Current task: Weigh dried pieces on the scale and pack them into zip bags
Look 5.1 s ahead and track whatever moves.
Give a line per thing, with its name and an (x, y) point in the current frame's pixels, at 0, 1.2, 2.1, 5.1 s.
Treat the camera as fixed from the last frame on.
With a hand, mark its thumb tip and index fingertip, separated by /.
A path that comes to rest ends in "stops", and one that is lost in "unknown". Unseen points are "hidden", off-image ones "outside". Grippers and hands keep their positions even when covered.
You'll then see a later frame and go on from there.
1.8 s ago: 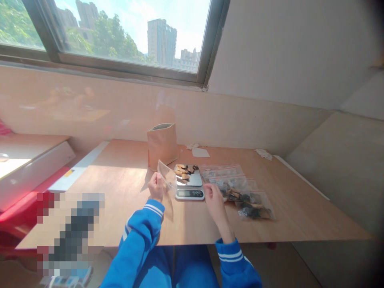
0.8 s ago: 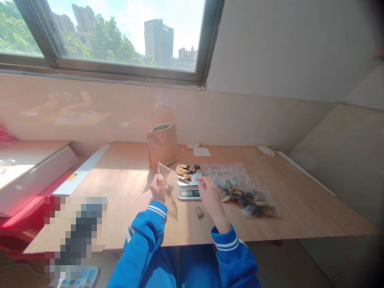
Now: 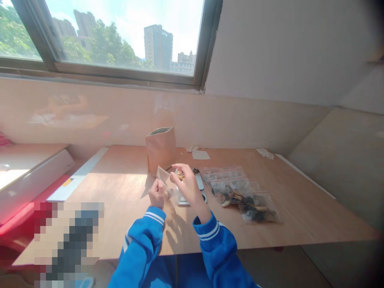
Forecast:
right hand: (177, 173)/(175, 167) (174, 171)/(170, 169) (175, 179)/(177, 175) (168, 171)/(164, 170)

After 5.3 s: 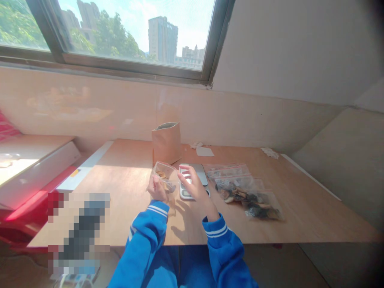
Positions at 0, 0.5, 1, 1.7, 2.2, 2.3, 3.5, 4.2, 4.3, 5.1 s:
clear zip bag: (165, 178) (185, 188) (190, 198) (194, 201) (196, 202) (197, 201) (194, 203) stops
bunch of tan and black dried pieces: (166, 182) (185, 193) (190, 201) (194, 204) (196, 205) (196, 205) (194, 207) stops
left hand: (156, 174)/(158, 186) (169, 181)/(166, 179) (177, 182)/(175, 182) (180, 185)/(179, 185) (181, 187)/(179, 188) (182, 187)/(181, 187) (187, 190)/(184, 189) stops
right hand: (178, 176)/(178, 168) (200, 184)/(192, 184) (209, 189)/(204, 187) (217, 192)/(210, 190) (220, 193)/(214, 192) (219, 190)/(213, 190) (207, 191)/(204, 190) (205, 193)/(203, 192) stops

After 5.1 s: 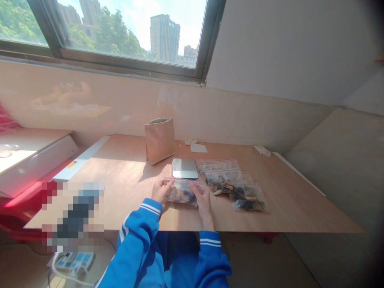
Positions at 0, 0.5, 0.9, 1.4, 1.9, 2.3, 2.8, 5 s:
clear zip bag: (181, 192) (182, 194) (181, 193) (180, 194) (178, 193) (180, 191) (179, 191) (227, 198)
bunch of tan and black dried pieces: (181, 195) (182, 196) (181, 196) (180, 197) (178, 195) (180, 194) (179, 193) (225, 202)
left hand: (175, 180)/(174, 180) (177, 183)/(176, 183) (179, 184)/(177, 184) (180, 184)/(178, 185) (179, 184)/(178, 184) (171, 178)/(174, 183) (162, 173)/(173, 185) (149, 163)/(143, 156)
right hand: (192, 183)/(190, 183) (191, 184)/(190, 184) (187, 185)/(186, 185) (184, 185)/(184, 185) (180, 184)/(180, 185) (193, 180)/(180, 187) (202, 180)/(185, 189) (233, 189)/(230, 181)

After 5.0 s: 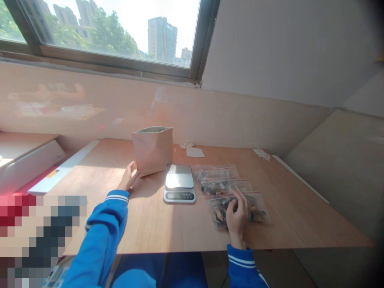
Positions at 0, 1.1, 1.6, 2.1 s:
clear zip bag: (225, 212) (245, 210) stops
clear zip bag: hidden (201, 187) (145, 198) (147, 199)
bunch of tan and black dried pieces: (223, 216) (244, 218) stops
left hand: (140, 170)/(135, 162) (144, 195)/(147, 197) unknown
right hand: (231, 199)/(228, 190) (207, 188)/(206, 192) (152, 195)/(150, 202) (153, 197)/(153, 202)

